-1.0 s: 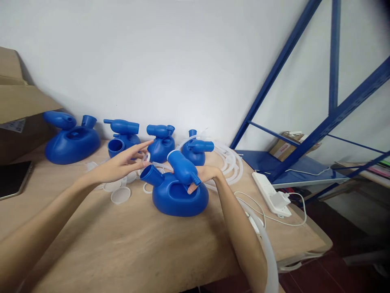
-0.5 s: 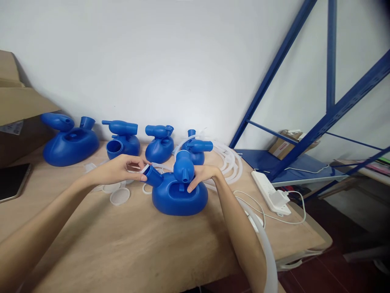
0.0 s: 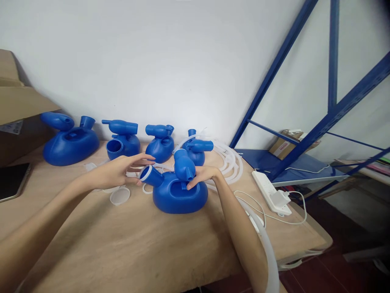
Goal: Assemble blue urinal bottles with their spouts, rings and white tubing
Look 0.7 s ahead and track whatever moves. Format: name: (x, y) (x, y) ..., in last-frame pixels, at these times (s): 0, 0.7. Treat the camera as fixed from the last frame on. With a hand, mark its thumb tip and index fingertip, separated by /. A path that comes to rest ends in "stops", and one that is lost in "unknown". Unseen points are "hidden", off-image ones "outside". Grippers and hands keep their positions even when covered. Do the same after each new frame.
right hand: (187, 191)/(180, 182) (187, 190)/(174, 171)

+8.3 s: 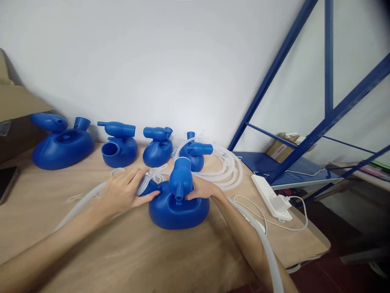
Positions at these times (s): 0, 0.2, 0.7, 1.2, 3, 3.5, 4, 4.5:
white corrugated tube with cap: (268, 248) (263, 242) (264, 242) (261, 238) (254, 225) (256, 232) stops
left hand: (157, 188)/(150, 170) (153, 182)/(149, 168) (150, 181)/(155, 165) (152, 189)/(147, 167) (138, 196)/(154, 178) (149, 193)/(164, 187) (164, 188)/(159, 192) (161, 191)/(159, 195)

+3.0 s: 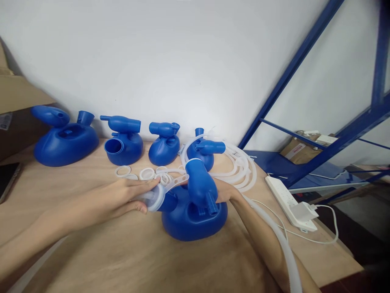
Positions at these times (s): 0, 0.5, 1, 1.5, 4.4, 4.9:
blue urinal bottle: hidden (188, 223) (188, 224) (188, 224) (193, 208) (193, 207)
blue spout: hidden (192, 187) (192, 188) (191, 187) (195, 174) (195, 172)
white corrugated tube with cap: (286, 248) (288, 256) (288, 255) (289, 257) (299, 263) (299, 263)
left hand: (144, 202)/(161, 182) (157, 200)/(173, 193) (173, 195)/(168, 199) (170, 199)/(167, 201) unknown

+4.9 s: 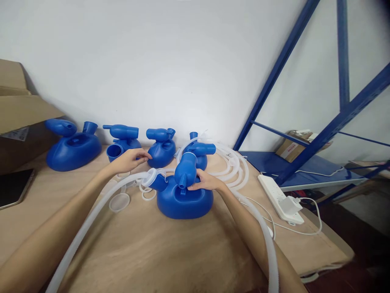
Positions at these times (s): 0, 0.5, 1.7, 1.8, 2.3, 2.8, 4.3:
blue urinal bottle: (184, 201) (184, 201) (182, 207) (182, 209) (168, 202) (166, 205) (168, 206)
blue spout: (186, 171) (186, 171) (186, 177) (186, 177) (165, 172) (162, 174) (161, 176)
white corrugated tube with cap: (269, 243) (269, 243) (277, 237) (283, 237) (306, 240) (316, 242) (314, 244)
left hand: (151, 159)/(152, 160) (161, 171)/(160, 167) (172, 178)/(171, 163) (172, 176)/(167, 170) (152, 178)/(144, 166) (152, 182)/(159, 166) (151, 188)/(158, 173)
right hand: (187, 190)/(184, 180) (193, 187)/(179, 177) (188, 164)/(187, 159) (194, 160)/(192, 158) (219, 164)/(208, 157) (227, 168)/(222, 165) (220, 166)/(212, 159)

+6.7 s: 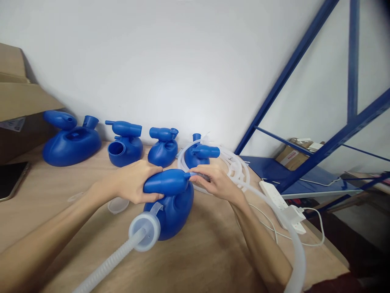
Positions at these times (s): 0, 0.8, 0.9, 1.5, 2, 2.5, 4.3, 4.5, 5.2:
blue urinal bottle: hidden (174, 215) (175, 214) (175, 213) (175, 212) (175, 212) (187, 218) (187, 218) (184, 213)
blue spout: hidden (168, 180) (168, 180) (167, 180) (168, 180) (168, 180) (195, 190) (195, 190) (186, 184)
white corrugated tube with cap: (297, 243) (351, 290) outside hidden (344, 281) (336, 280) (322, 270) stops
translucent white lid: hidden hidden hidden hidden hidden hidden (121, 177) (124, 176) (140, 171)
right hand: (188, 177)/(186, 178) (190, 181)/(188, 168) (195, 183)/(191, 162) (197, 176)/(191, 171) (195, 177)/(190, 167) (191, 178)/(187, 166) (213, 182)/(203, 172) (214, 197)/(199, 169) (193, 194)/(192, 172)

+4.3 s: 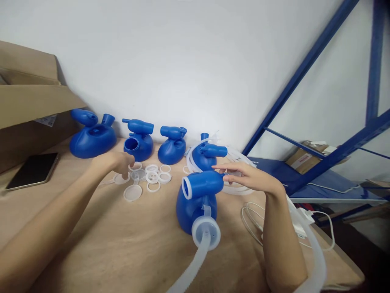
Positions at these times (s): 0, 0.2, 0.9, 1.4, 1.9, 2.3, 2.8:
blue urinal bottle: (195, 209) (195, 209) (193, 205) (192, 201) (193, 201) (194, 200) (195, 204)
blue spout: (204, 184) (204, 184) (195, 178) (194, 174) (196, 170) stops
translucent white lid: (135, 170) (138, 169) (154, 164) (176, 173) (180, 168) (179, 166) (176, 166)
right hand: (221, 177)/(210, 168) (221, 191)/(208, 166) (201, 188)/(201, 168) (199, 180)/(199, 165) (199, 173)/(194, 162) (196, 167)/(192, 163) (187, 182)/(192, 164)

